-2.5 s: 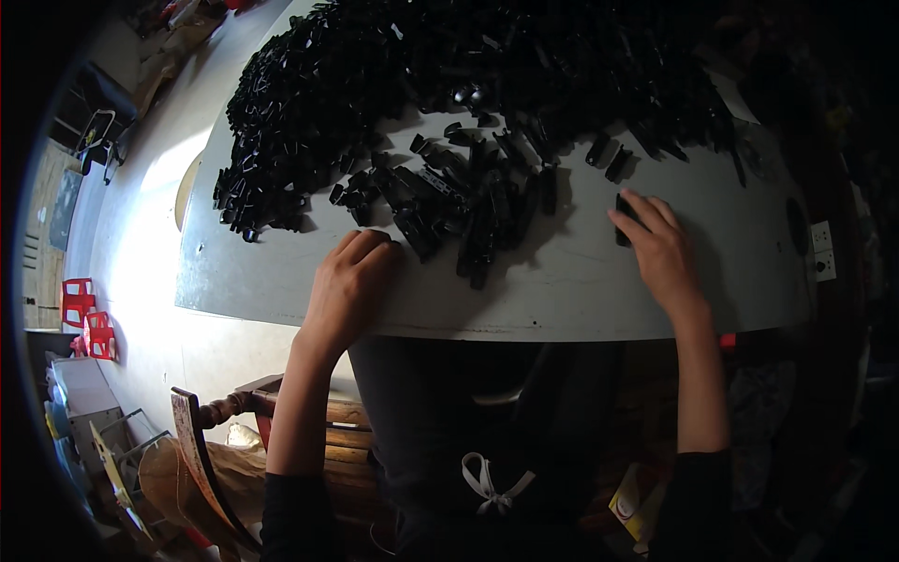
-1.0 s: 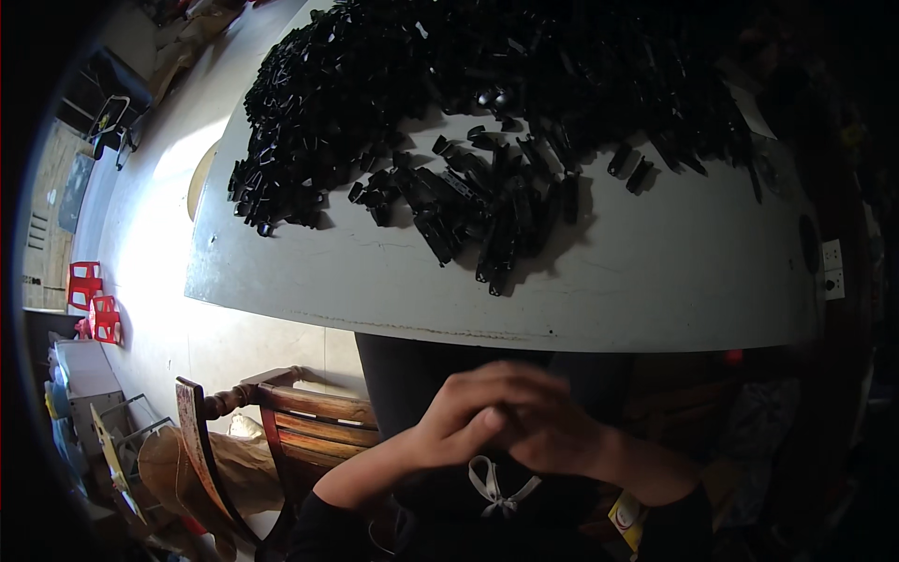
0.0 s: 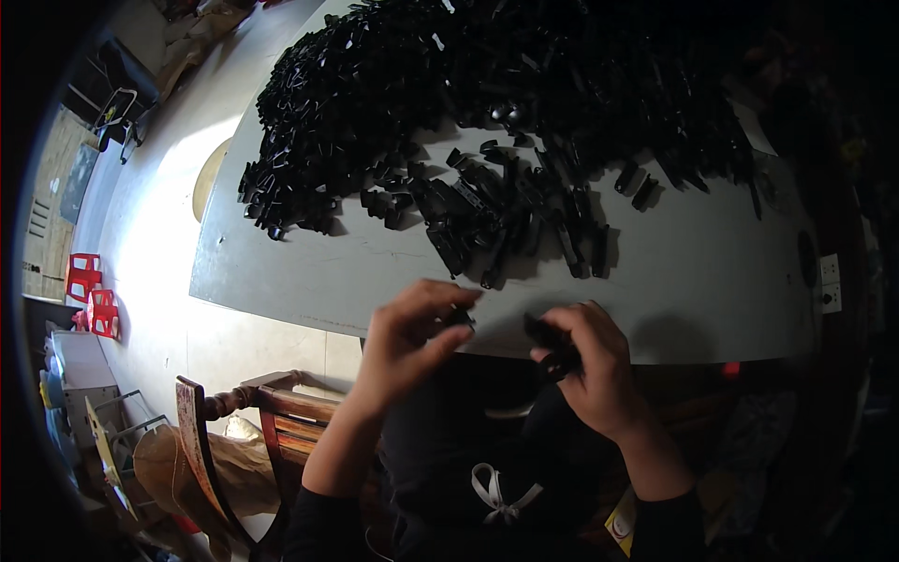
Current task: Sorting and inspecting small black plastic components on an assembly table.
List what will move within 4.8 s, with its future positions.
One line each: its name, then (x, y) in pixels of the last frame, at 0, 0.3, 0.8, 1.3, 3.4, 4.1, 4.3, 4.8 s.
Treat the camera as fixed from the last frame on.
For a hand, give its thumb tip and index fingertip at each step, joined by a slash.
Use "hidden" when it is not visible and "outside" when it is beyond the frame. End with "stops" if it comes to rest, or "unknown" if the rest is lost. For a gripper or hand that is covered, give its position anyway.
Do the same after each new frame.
left hand: (460, 322)/(464, 288) (493, 380)/(498, 326) (496, 399)/(500, 368) (507, 427)/(511, 395) (503, 366)/(503, 354) (539, 423)/(551, 425) (522, 435)/(557, 426) (507, 275)/(514, 259)
right hand: (538, 338)/(545, 303) (536, 380)/(538, 355) (531, 401)/(532, 373) (533, 419)/(533, 392) (556, 371)/(559, 340) (521, 431)/(512, 419) (504, 434)/(496, 420) (551, 255)/(539, 247)

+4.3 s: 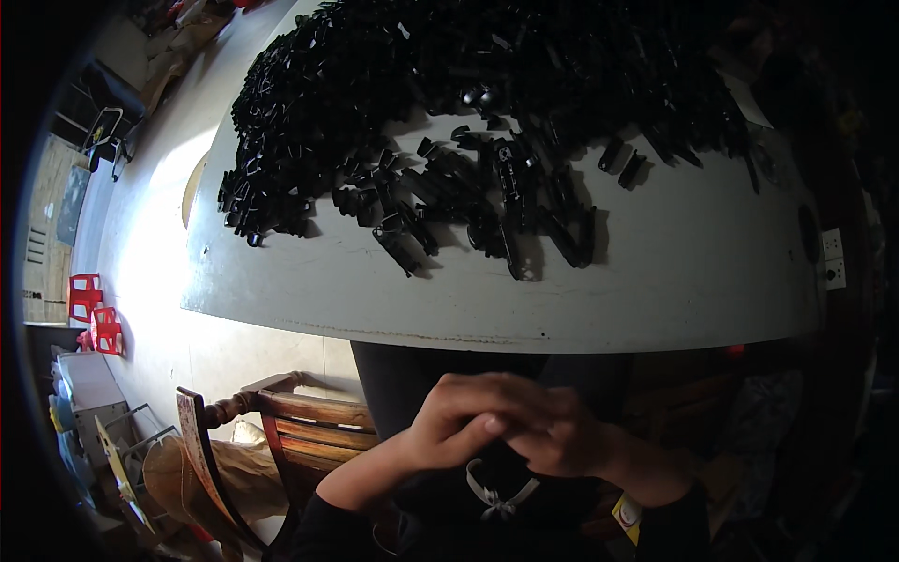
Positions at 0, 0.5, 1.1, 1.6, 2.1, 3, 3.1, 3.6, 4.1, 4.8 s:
left hand: (501, 437)/(542, 424) (490, 264)/(496, 247) (465, 305)/(466, 293) (483, 367)/(481, 356) (485, 391)/(483, 384) (480, 235)/(477, 220) (479, 230)/(474, 216) (484, 254)/(488, 228) (499, 262)/(493, 248) (524, 353)/(528, 317)
right hand: (491, 431)/(480, 417) (535, 241)/(521, 233) (562, 274)/(543, 267) (545, 369)/(530, 336) (525, 389)/(531, 359) (571, 258)/(584, 236) (579, 250)/(595, 231) (570, 325)/(573, 290) (571, 316)/(574, 291) (579, 366)/(571, 326)

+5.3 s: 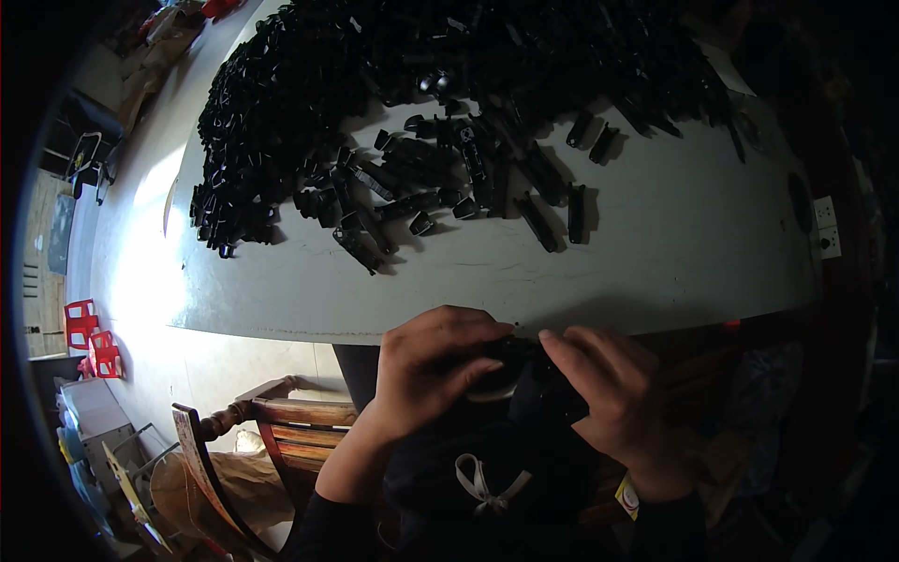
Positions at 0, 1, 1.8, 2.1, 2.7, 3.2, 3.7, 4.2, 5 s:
long black plastic clip: (576, 214) (576, 214) (576, 214) (576, 214) (576, 214) (571, 247) (524, 333) hidden hidden
long black plastic clip: (537, 223) (537, 223) (502, 343) (493, 364) hidden hidden hidden hidden hidden
small black plastic cap: (420, 223) (420, 223) (465, 333) (475, 359) hidden hidden hidden hidden hidden
small black plastic cap: (465, 208) (465, 208) (465, 208) (465, 208) (465, 208) (479, 220) (496, 327) hidden hidden
left hand: (506, 369)/(501, 329) (461, 335)/(465, 304) (462, 349)/(460, 339) (471, 374)/(469, 370) (484, 429)/(530, 432) (474, 233)/(473, 219) (487, 345)/(488, 326) (480, 414)/(522, 405) (368, 235)/(369, 229)
right hand: (567, 366)/(545, 339) (487, 416)/(485, 368) (509, 354)/(514, 325) (506, 375)/(506, 342) (473, 432)/(463, 415) (593, 238)/(582, 230) (537, 340)/(537, 315) (502, 420)/(478, 408) (455, 276)/(448, 254)

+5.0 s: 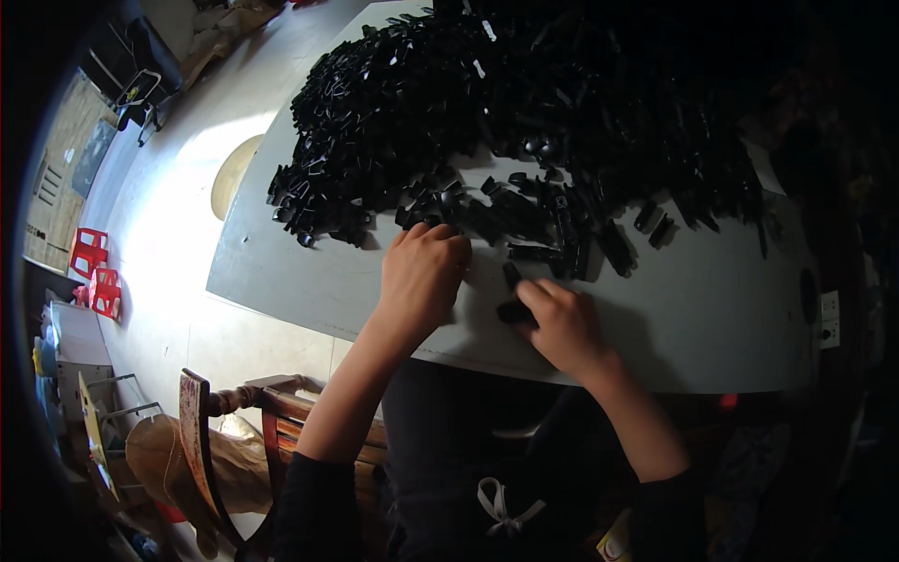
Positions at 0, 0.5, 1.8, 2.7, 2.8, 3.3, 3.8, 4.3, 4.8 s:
long black plastic clip: (660, 232) (660, 232) (660, 232) (660, 232) (660, 232) (660, 232) (660, 232) (653, 251) (612, 373)
left hand: (455, 265)/(458, 259) (510, 348)/(514, 338) (553, 281)/(542, 275) (522, 380)/(527, 368) (523, 385)/(527, 374) (547, 411)/(539, 396) (603, 363)/(604, 368) (575, 280)/(580, 276) (567, 380)/(579, 368)
right hand: (521, 318)/(523, 298) (566, 369)/(567, 343) (608, 305)/(611, 274) (574, 382)/(591, 353) (573, 388)/(585, 357) (568, 401)/(567, 389) (580, 396)/(577, 386) (674, 264)/(663, 241) (617, 392)/(620, 366)

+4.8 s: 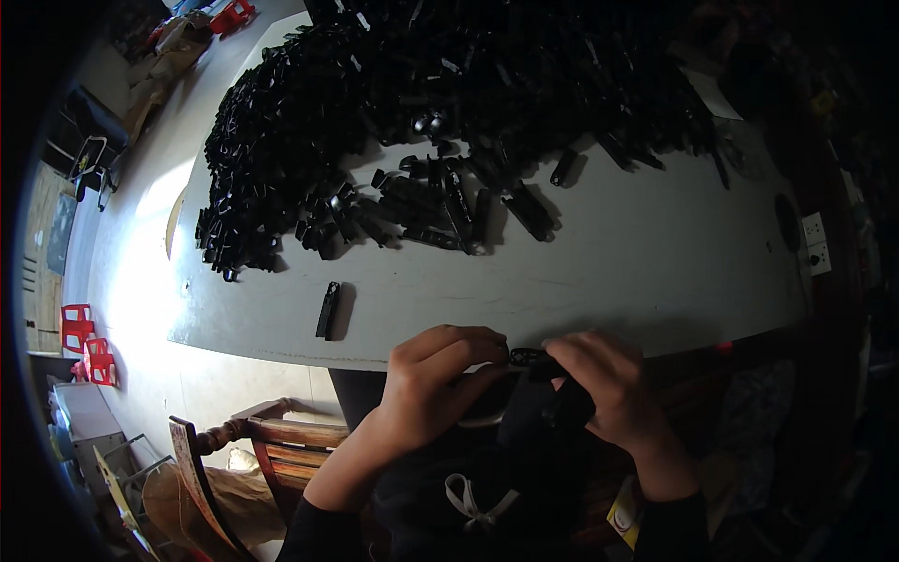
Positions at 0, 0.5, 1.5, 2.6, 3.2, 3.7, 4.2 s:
long black plastic clip: (327, 309) (327, 309) (327, 309) (509, 339) (476, 346) (435, 381) (442, 389)
long black plastic clip: (532, 360) (521, 386) hidden hidden hidden hidden hidden
left hand: (491, 371)/(495, 358) (487, 394)/(491, 364) (457, 416)/(473, 388) (355, 261)/(339, 267) (357, 284)/(354, 279) (411, 397)/(406, 391) (416, 401)/(409, 396)
right hand: (554, 376)/(549, 347) (562, 397)/(555, 363) (487, 442)/(477, 403) (501, 343)/(504, 316) (477, 354)/(478, 333) (465, 392)/(457, 361) (474, 401)/(469, 369)

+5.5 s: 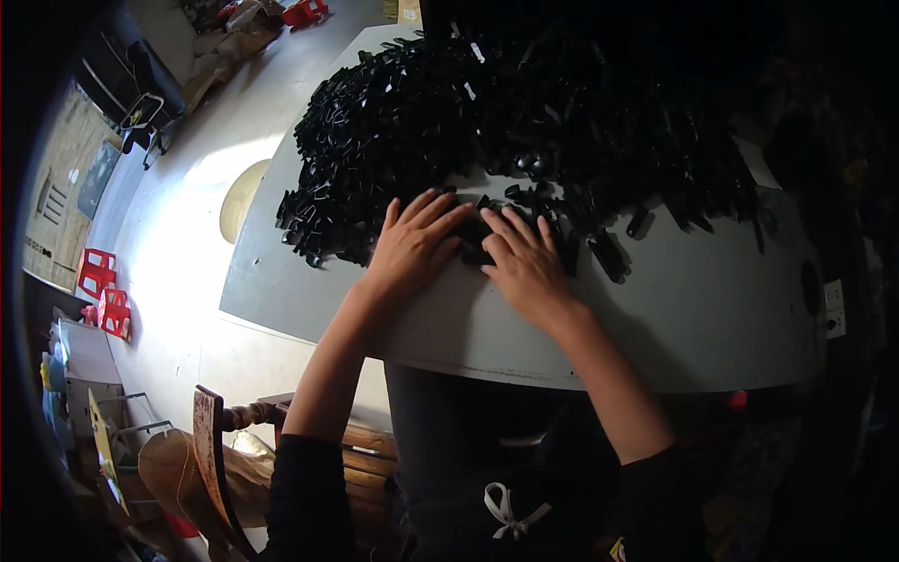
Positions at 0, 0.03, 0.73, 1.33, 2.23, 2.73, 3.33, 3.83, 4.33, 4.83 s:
long black plastic clip: hidden hidden (555, 307) (555, 307) (555, 307) (551, 323) (558, 383) (551, 391) hidden hidden
left hand: (452, 241)/(461, 205) (456, 247)/(466, 210) (482, 283)/(491, 270) (505, 344)/(501, 333) (526, 422)/(554, 442) (512, 323)/(518, 303) (515, 394)/(504, 380) (517, 413)/(504, 405) (536, 428)/(557, 415) (482, 334)/(482, 323)
right hand: (486, 268)/(494, 255) (491, 269)/(499, 256) (586, 316)/(588, 301) (593, 350)/(598, 332) (516, 459)/(520, 445) (556, 341)/(547, 312) (559, 409)/(566, 383) (548, 419)/(551, 390) (528, 441)/(526, 437) (587, 372)/(598, 358)

